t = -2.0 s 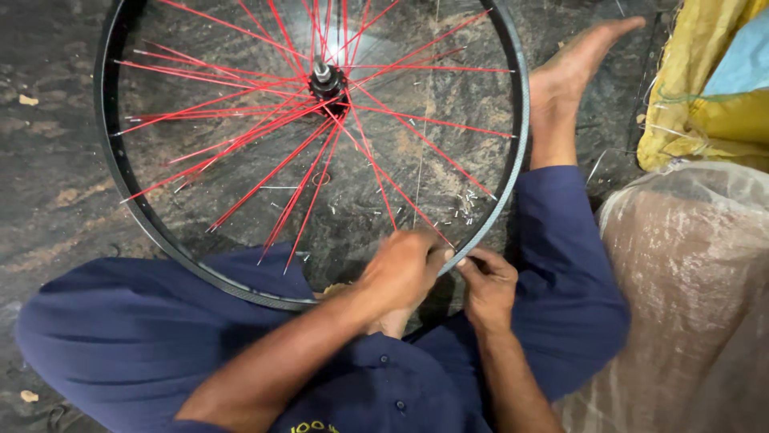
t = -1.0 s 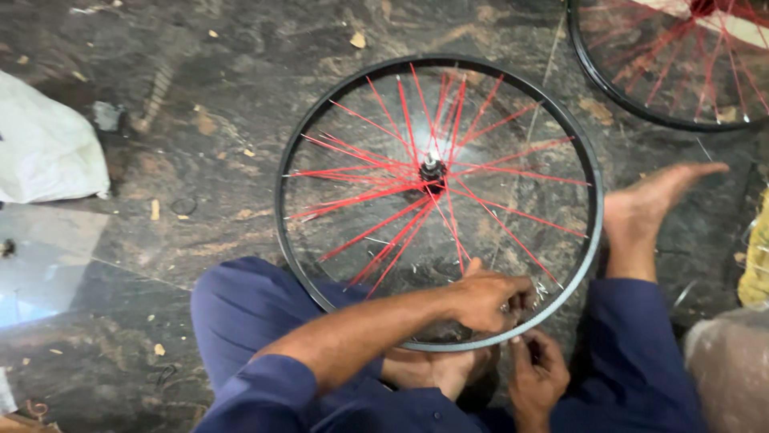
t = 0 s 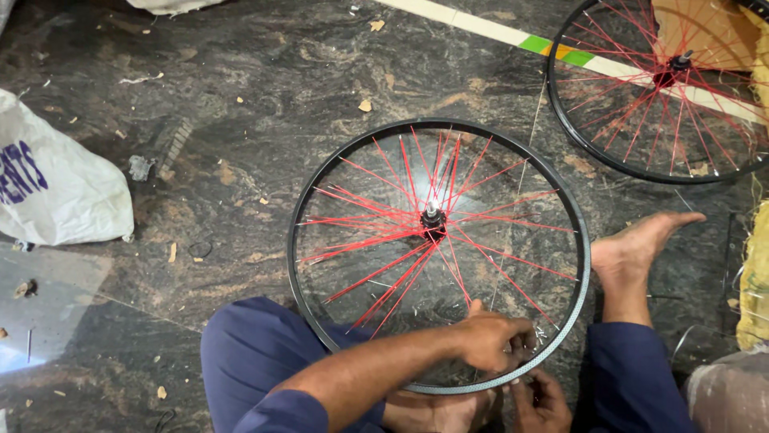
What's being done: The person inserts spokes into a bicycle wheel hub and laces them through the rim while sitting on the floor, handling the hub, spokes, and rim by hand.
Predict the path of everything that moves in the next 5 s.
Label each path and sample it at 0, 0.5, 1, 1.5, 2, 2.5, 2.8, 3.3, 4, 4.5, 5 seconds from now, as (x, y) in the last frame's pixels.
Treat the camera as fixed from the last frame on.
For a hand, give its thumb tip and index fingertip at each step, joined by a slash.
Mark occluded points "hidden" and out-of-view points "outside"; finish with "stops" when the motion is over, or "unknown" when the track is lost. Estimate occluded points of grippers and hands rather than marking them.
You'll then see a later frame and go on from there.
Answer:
black bicycle wheel with red spokes: (436, 239) (426, 238) (426, 229) stops
left hand: (521, 361)/(529, 347) (507, 375)/(515, 348) (502, 355)/(518, 342) (507, 355)/(511, 345) (510, 354)/(513, 348) (516, 354)/(524, 343) (475, 305)/(446, 284) (490, 358)/(493, 365) (502, 357)/(503, 359) stops
right hand: (514, 382)/(525, 370) (505, 389)/(514, 375) (524, 396)/(518, 386) (515, 390)/(511, 382) (511, 378)/(509, 369) (520, 372)/(518, 365) (525, 370)/(525, 364) (546, 359)/(542, 357) (517, 397)/(520, 386) (512, 393)/(515, 384) (512, 392)/(514, 382)

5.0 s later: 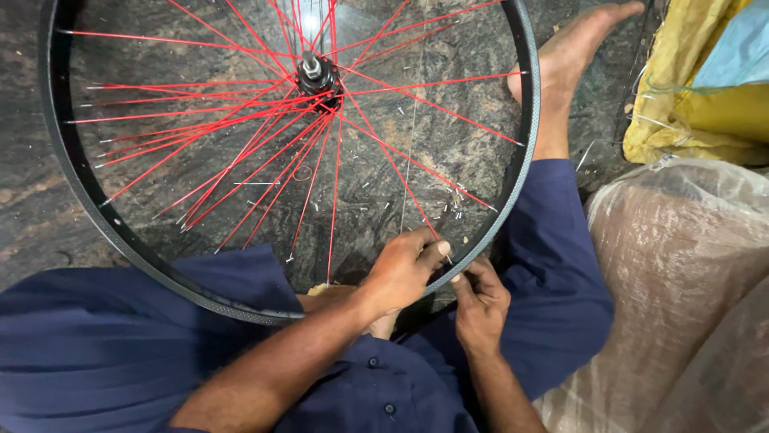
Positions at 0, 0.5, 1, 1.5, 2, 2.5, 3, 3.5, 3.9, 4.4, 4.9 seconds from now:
black bicycle wheel with red spokes: (309, 84) (305, 76) (293, 75) (295, 78) (290, 78) (298, 86) (292, 80) (304, 85) (318, 90) (307, 81) (309, 81)
left hand: (445, 246)/(443, 246) (449, 252)/(448, 249) (437, 242)/(430, 236) (440, 243)/(435, 237) (428, 233)/(413, 227) (432, 227)/(415, 235) (428, 225)/(417, 231) (444, 229)/(437, 236) (290, 122)/(280, 92) (273, 180)/(260, 155) (256, 178)/(242, 132)
right hand: (452, 273)/(454, 261) (452, 266)/(460, 258) (443, 260)/(451, 252) (456, 215)/(464, 197) (421, 233)/(428, 204) (437, 223)/(442, 207) (488, 215)/(482, 200) (461, 224)/(443, 240) (469, 214)/(447, 227) (460, 216)/(429, 235) (459, 216)/(431, 232)

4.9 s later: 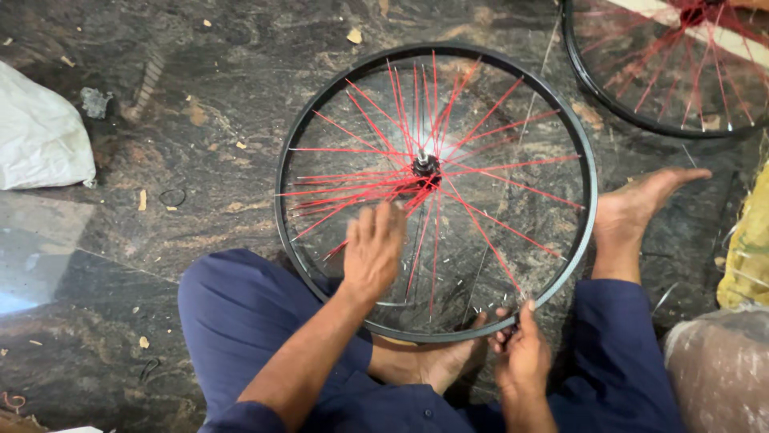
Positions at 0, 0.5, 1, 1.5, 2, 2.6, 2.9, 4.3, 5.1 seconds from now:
left hand: (382, 230)/(384, 198) (385, 190)/(395, 200) (398, 160)/(409, 153) (397, 222)/(404, 229) (419, 272)/(417, 279) (479, 306)/(479, 310) (494, 310)/(496, 316) (497, 309)/(495, 313) (498, 305)/(498, 313)
right hand: (532, 306)/(504, 314) (533, 309)/(500, 319) (530, 311)/(500, 321) (536, 301)/(515, 309) (508, 311)/(507, 320) (526, 349)/(525, 338) (520, 351)/(520, 343) (513, 341)/(526, 339) (516, 339)/(529, 338)

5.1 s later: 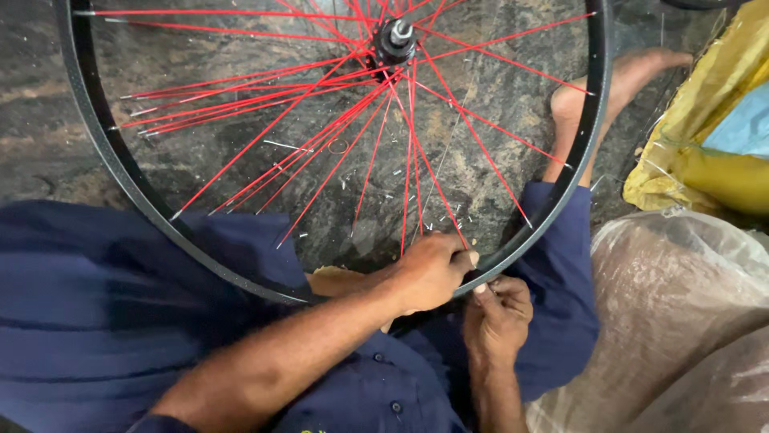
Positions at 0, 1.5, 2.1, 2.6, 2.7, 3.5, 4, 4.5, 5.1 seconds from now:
black bicycle wheel with red spokes: (373, 51) (370, 42) (375, 56) (393, 72) (395, 69) (390, 64) (400, 58) (386, 39) (396, 47)
left hand: (476, 253)/(468, 257) (470, 253)/(467, 241) (462, 276)/(476, 247) (461, 285)/(475, 267) (462, 284)/(473, 267) (471, 275)/(480, 258) (474, 275)/(480, 261) (452, 225)/(429, 176) (461, 261)/(452, 242)
right hand: (482, 285)/(496, 285) (471, 278)/(484, 272) (450, 269)/(462, 255) (437, 244)/(443, 227) (437, 247)/(443, 230) (443, 284)/(458, 265) (454, 288)/(468, 271) (474, 278)/(471, 262) (490, 294)/(487, 279)

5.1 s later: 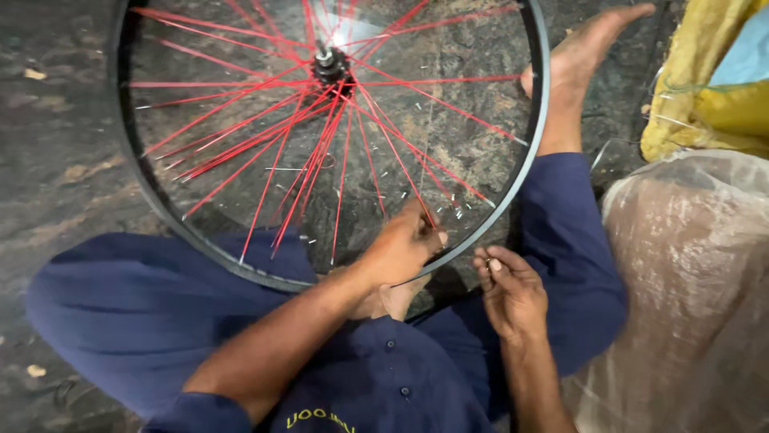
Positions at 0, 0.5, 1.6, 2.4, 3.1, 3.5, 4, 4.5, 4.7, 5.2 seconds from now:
black bicycle wheel with red spokes: (332, 77) (323, 77) (316, 76) (331, 87) (345, 90) (348, 88) (351, 88) (350, 83) stops
left hand: (445, 237)/(434, 222) (445, 229)/(436, 214) (442, 225)/(434, 212) (448, 232)/(428, 202) (449, 237)/(421, 208) (452, 237)/(434, 218) (453, 234)/(425, 203) (452, 221)/(419, 202) (337, 100)/(281, 89) (316, 148)/(304, 124)
right hand: (495, 264)/(491, 251) (481, 255)/(478, 243) (454, 247)/(460, 238) (445, 246)/(452, 235) (438, 244)/(445, 237) (443, 252)/(451, 240) (445, 251)/(454, 239) (471, 242)/(463, 237) (464, 242)/(458, 238) (463, 237)/(461, 235)

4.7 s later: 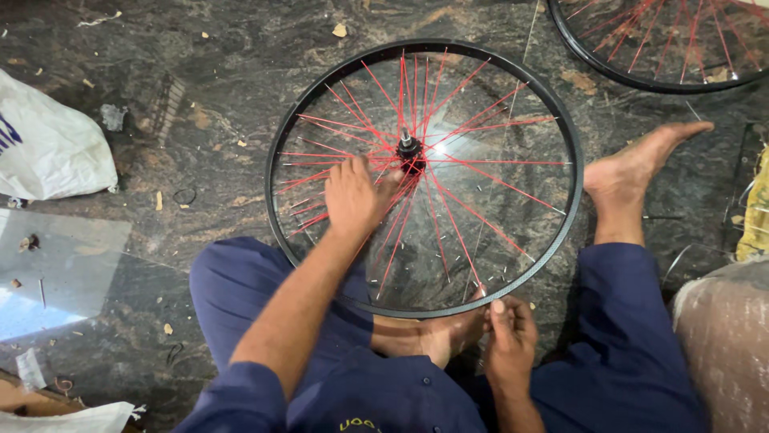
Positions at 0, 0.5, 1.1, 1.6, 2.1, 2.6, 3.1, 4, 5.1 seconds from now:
black bicycle wheel with red spokes: (416, 164) (416, 163) (416, 164) (412, 165) (410, 158) (406, 165) (410, 167) (405, 169) (400, 171)
left hand: (402, 176)/(365, 167) (382, 208)/(376, 190) (419, 188)/(418, 181) (400, 257)/(387, 224) (472, 283)/(468, 276) (491, 283)/(487, 276) (492, 280)/(484, 277) (489, 277)/(483, 275) (479, 302)/(486, 283)
right hand: (499, 307)/(495, 304) (498, 302)/(497, 301) (498, 302)/(499, 299) (495, 301)/(493, 298) (515, 335)/(515, 323) (524, 320)/(524, 311) (513, 309)/(516, 300) (506, 305)/(512, 297) (488, 311)/(495, 300)

